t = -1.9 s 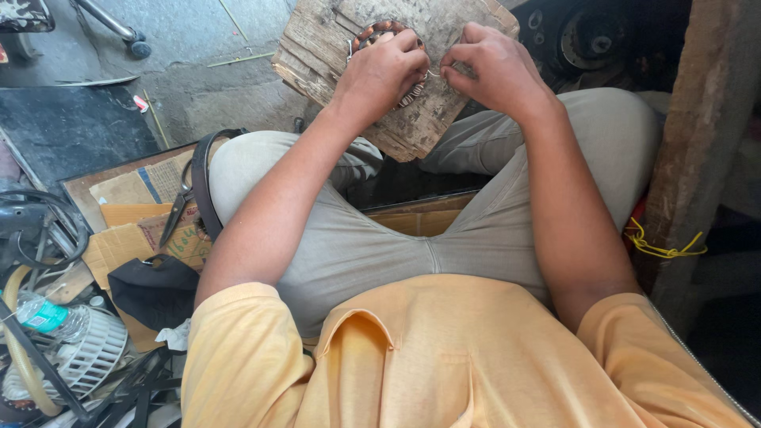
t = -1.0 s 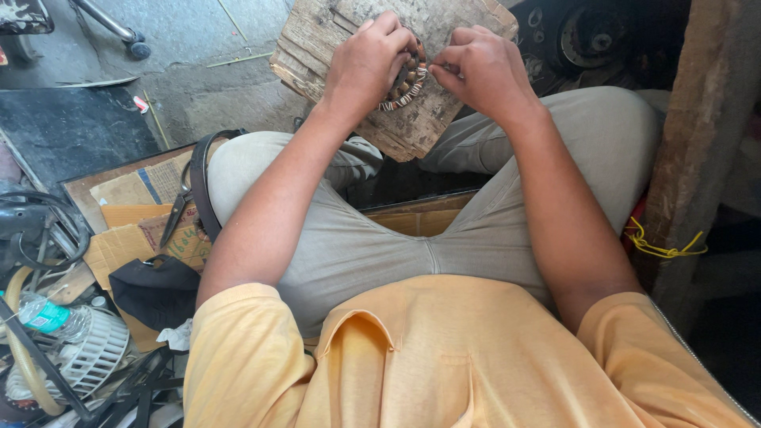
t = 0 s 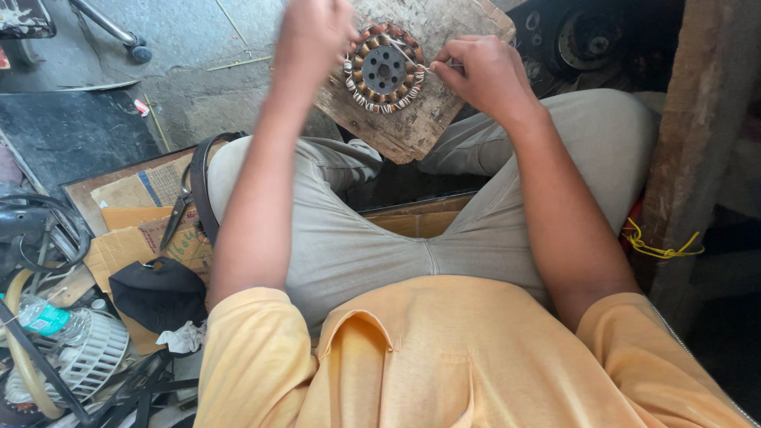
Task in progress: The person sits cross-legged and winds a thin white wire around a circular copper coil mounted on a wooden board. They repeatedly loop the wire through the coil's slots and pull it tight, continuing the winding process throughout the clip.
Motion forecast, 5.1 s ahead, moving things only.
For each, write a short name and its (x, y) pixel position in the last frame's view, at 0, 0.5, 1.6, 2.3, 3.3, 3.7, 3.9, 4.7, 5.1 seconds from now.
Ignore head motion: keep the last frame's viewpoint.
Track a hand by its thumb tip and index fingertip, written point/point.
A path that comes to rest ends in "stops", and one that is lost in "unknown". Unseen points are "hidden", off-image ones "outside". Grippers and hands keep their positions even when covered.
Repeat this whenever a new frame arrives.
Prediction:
thin white wire: (407, 57) (359, 56) (399, 41) (352, 57) (345, 37) (356, 46) (416, 66) (415, 59) (413, 57)

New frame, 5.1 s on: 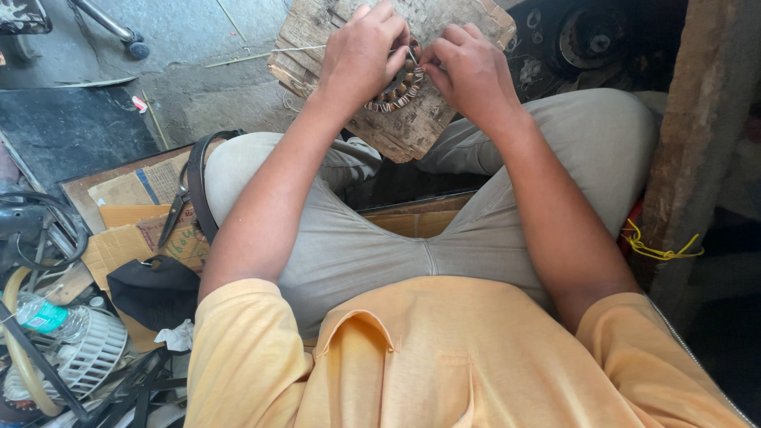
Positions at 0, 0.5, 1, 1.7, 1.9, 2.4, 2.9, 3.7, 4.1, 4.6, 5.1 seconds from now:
thin white wire: (414, 57) (413, 56) (412, 58) (411, 60) (408, 61) (407, 57) (458, 51) (432, 61) (458, 21) (462, 20) (468, 13)
left hand: (405, 49)/(398, 43) (402, 56)/(395, 45) (399, 56)/(393, 47) (401, 52)/(394, 41) (396, 59)/(390, 50) (400, 43)/(392, 35) outside (424, 41)/(439, 20) (393, 24)/(387, 22) (399, 25)/(388, 26) (402, 28)/(391, 30)
right hand: (426, 67)/(430, 59) (424, 68)/(430, 59) (423, 66)/(426, 57) (425, 69)/(429, 61) (426, 68)/(429, 59) (404, 82)/(404, 57) outside (445, 37)/(437, 34) (540, 9)/outside (567, 13)/outside outside/(530, 7)

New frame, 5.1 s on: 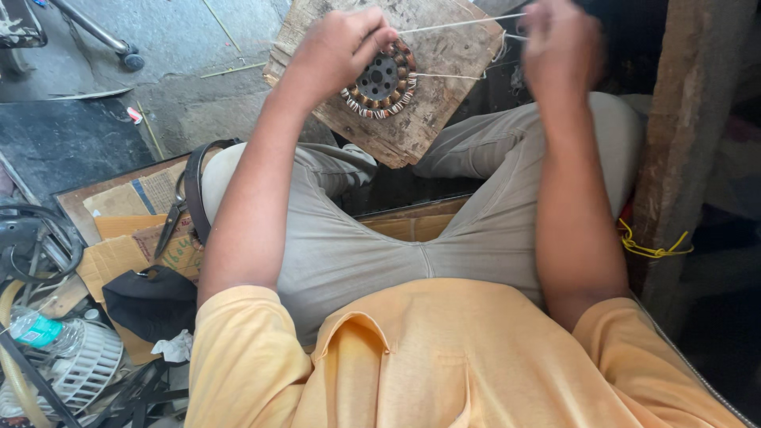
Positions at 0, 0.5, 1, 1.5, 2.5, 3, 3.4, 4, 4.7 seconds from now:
thin white wire: (458, 24) (420, 72) (458, 44) (421, 77) stops
left hand: (395, 38)/(384, 40) (411, 46)/(401, 46) (394, 36)/(394, 41) (414, 58)/(412, 66) (409, 71)/(403, 62) (412, 72)/(404, 63) (413, 73)/(404, 63) (412, 75)/(408, 67) (406, 76)/(405, 68)
right hand: (525, 10)/(516, 18) (425, 52)/(424, 41) (508, 27)/(508, 16) (422, 55)/(422, 51) (423, 78)/(427, 67) stops

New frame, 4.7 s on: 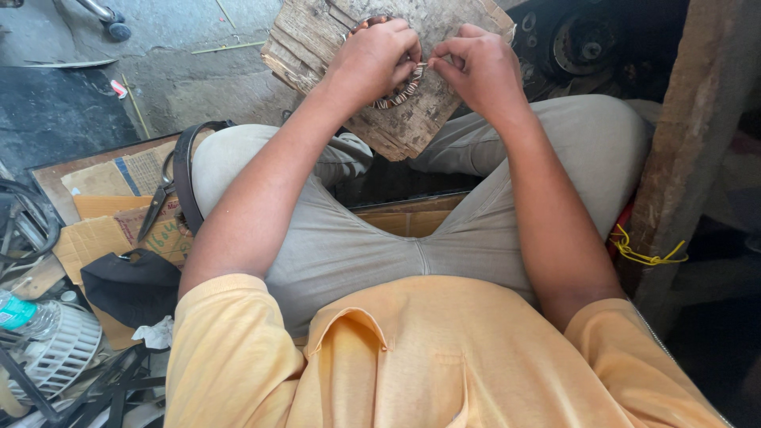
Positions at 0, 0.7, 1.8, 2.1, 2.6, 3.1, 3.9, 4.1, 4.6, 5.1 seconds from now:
thin white wire: (424, 64) (449, 72) (439, 69) (420, 72) (414, 70) (413, 74) (412, 74) (416, 73) (430, 76) (419, 80)
left hand: (410, 66)/(409, 57) (413, 68)/(413, 66) (414, 97)/(417, 68) (406, 97)/(404, 68) (409, 75)/(407, 56) (408, 80)/(408, 55) (405, 74)/(406, 46) (408, 73)/(408, 42) (409, 78)/(408, 36) (413, 86)/(418, 25)
right hand: (431, 64)/(435, 56) (458, 50)/(462, 46) (450, 51)/(452, 41) (430, 70)/(432, 59) (420, 75)/(426, 67) (419, 79)/(427, 73) (422, 75)/(427, 72) (424, 76)/(427, 71) (433, 61)/(435, 50) (437, 87)/(437, 80)

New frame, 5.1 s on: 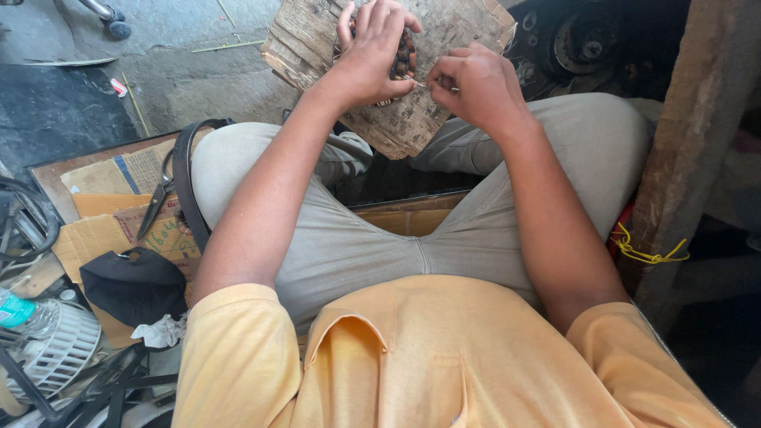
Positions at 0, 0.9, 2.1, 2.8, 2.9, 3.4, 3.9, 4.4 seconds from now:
left hand: (411, 87)/(416, 25) (398, 69)/(405, 29) (395, 62)/(402, 49) (396, 65)/(401, 57) (396, 65)/(401, 57) (400, 66)/(404, 58) (396, 63)/(400, 56) (403, 61)/(403, 43)
right hand: (435, 89)/(435, 83) (436, 89)/(434, 84) (435, 90)/(432, 83) (424, 86)/(427, 78) (423, 86)/(425, 79) (419, 89)/(425, 80) stops

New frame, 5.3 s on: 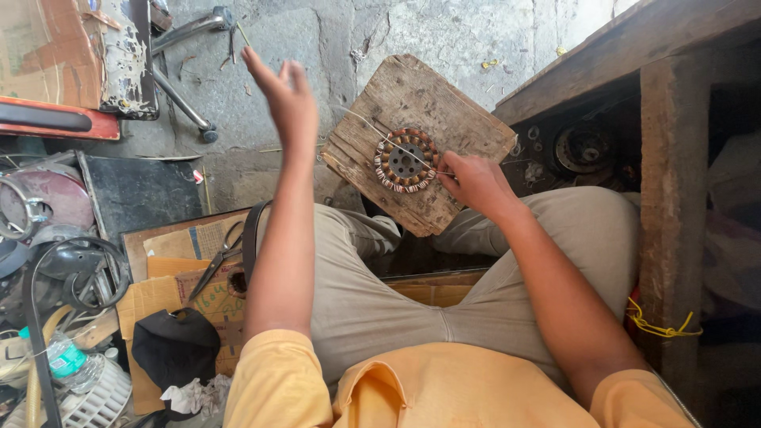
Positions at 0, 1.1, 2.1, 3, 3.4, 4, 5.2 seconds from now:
thin white wire: (378, 131) (386, 120) (435, 169) (340, 113) (338, 118) (356, 148) (429, 168)
left hand: (292, 63)/(252, 43) (340, 78)/(345, 81) (413, 172)/(417, 164) (229, 64)/(235, 61) (197, 67)/(209, 67) (266, 79)/(211, 77) (413, 163)/(414, 159)

